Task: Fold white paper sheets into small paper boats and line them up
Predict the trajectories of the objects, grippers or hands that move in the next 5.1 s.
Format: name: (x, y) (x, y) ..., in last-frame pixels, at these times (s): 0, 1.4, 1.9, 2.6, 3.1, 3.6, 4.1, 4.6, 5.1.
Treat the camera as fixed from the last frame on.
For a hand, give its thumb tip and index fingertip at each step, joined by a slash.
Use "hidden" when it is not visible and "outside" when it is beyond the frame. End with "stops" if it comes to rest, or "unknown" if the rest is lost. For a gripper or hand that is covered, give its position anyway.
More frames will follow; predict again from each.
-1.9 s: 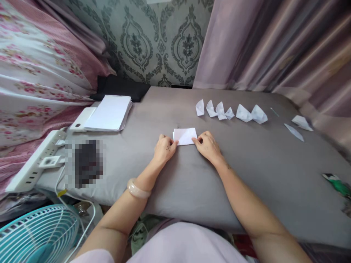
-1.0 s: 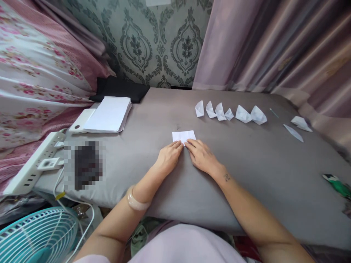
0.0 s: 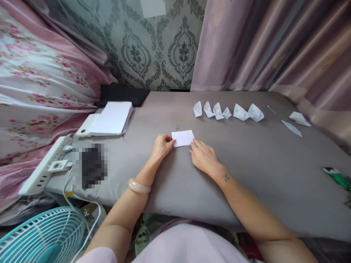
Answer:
left hand: (174, 140)/(173, 141) (177, 152)/(184, 147) (180, 150)/(180, 151) (178, 148)/(178, 150) (178, 149)/(177, 150) (177, 148)/(177, 150) (176, 149)/(186, 144) (176, 149)/(186, 145) (169, 139)/(169, 137)
right hand: (192, 151)/(190, 145) (196, 143)/(196, 136) (200, 151)/(193, 145) (192, 143)/(195, 147) (193, 143)/(196, 146) (193, 143)/(196, 146) (193, 143)/(199, 146) (186, 151)/(183, 147) (179, 157)/(182, 148)

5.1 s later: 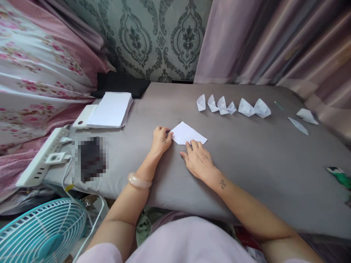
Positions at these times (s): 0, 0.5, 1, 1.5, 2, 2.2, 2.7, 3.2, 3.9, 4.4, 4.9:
left hand: (171, 133)/(170, 131) (169, 137)/(168, 131) (175, 138)/(180, 137) (178, 141)/(186, 139) (170, 147)/(183, 143) (168, 149)/(179, 147) (168, 147)/(181, 145) (171, 150)/(179, 147) (178, 145)/(179, 146) (182, 140)/(181, 139) (183, 138)/(181, 138)
right hand: (181, 153)/(184, 143) (185, 146)/(185, 139) (195, 145)/(186, 141) (197, 147)/(188, 146) (194, 148)/(188, 148) (196, 146)/(187, 147) stops

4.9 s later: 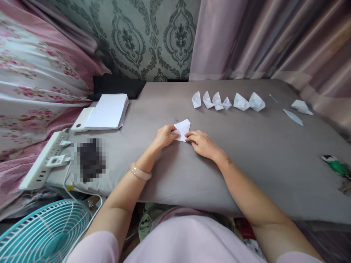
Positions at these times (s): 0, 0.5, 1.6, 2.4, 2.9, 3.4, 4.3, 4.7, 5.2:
left hand: (179, 135)/(177, 135) (178, 134)/(174, 130) (177, 129)/(177, 126) (176, 137)/(180, 137) (167, 125)/(168, 122) (175, 135)/(184, 134) (183, 140)/(184, 138) stops
right hand: (194, 141)/(185, 142) (192, 143)/(182, 142) (191, 143)/(182, 144) (191, 144)/(181, 143) (189, 144)/(179, 142) (188, 144)/(180, 143) (199, 125)/(191, 122) (190, 125)/(183, 123) (189, 125)/(182, 124)

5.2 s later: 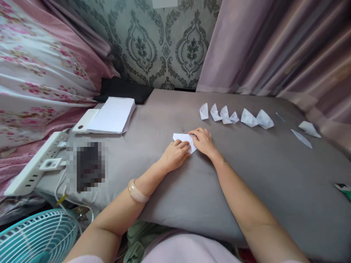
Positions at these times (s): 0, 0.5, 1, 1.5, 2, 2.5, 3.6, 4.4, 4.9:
left hand: (190, 153)/(191, 149) (189, 152)/(190, 147) (178, 139)/(181, 137) (179, 140)/(180, 135) (178, 138)/(179, 140) (174, 140)/(178, 144) (183, 147)/(179, 147) (180, 139)/(177, 136) (181, 140)/(179, 134)
right hand: (195, 137)/(188, 134) (190, 140)/(187, 136) (190, 140)/(188, 137) (195, 141)/(194, 138) (197, 142)/(194, 142) (202, 146)/(192, 145) (193, 149)/(194, 142) (200, 142)/(198, 142) (185, 126)/(184, 126)

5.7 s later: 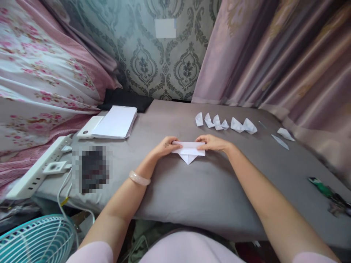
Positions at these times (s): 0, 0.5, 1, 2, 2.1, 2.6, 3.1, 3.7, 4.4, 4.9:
folded white paper sheet: (189, 151) (191, 146) (191, 147) (190, 145) (190, 145) (190, 145) (190, 146) (190, 145) (192, 144) (189, 145)
left hand: (183, 147)/(181, 147) (183, 145)/(183, 144) (180, 147)/(181, 149) (179, 148)/(177, 149) (178, 147)/(177, 148) (178, 145)/(174, 148) (178, 145)/(174, 147) (178, 145)/(177, 140) (178, 153)/(188, 150) (172, 152)/(179, 149)
right hand: (198, 149)/(196, 146) (202, 145)/(201, 146) (203, 151)/(198, 153) (203, 150)/(202, 153) (204, 148)/(202, 152) (203, 148)/(203, 152) (202, 148)/(204, 152) (204, 149)/(207, 151) (188, 160)/(186, 148) (200, 154)/(196, 151)

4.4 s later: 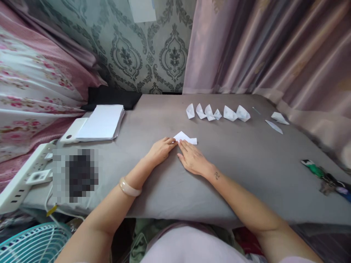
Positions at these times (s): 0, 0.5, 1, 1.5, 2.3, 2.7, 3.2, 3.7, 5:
folded white paper sheet: (183, 138) (181, 139) (188, 136) (191, 146) (190, 144) (188, 143) (184, 141) (183, 142) (176, 145)
left hand: (170, 149)/(180, 145) (163, 149)/(171, 144) (187, 141)/(186, 142) (191, 138)/(192, 142) (189, 137)/(191, 137) (187, 136)/(189, 132) (183, 132)/(186, 129) (183, 132)/(185, 128) (171, 126)/(175, 128)
right hand: (179, 155)/(178, 143) (192, 148)/(188, 144) (199, 139)/(195, 133) (194, 138)/(199, 132) (195, 139)/(194, 133) (194, 139)/(189, 129) (184, 131)/(184, 127) (183, 127)/(181, 125) (172, 131)/(172, 130)

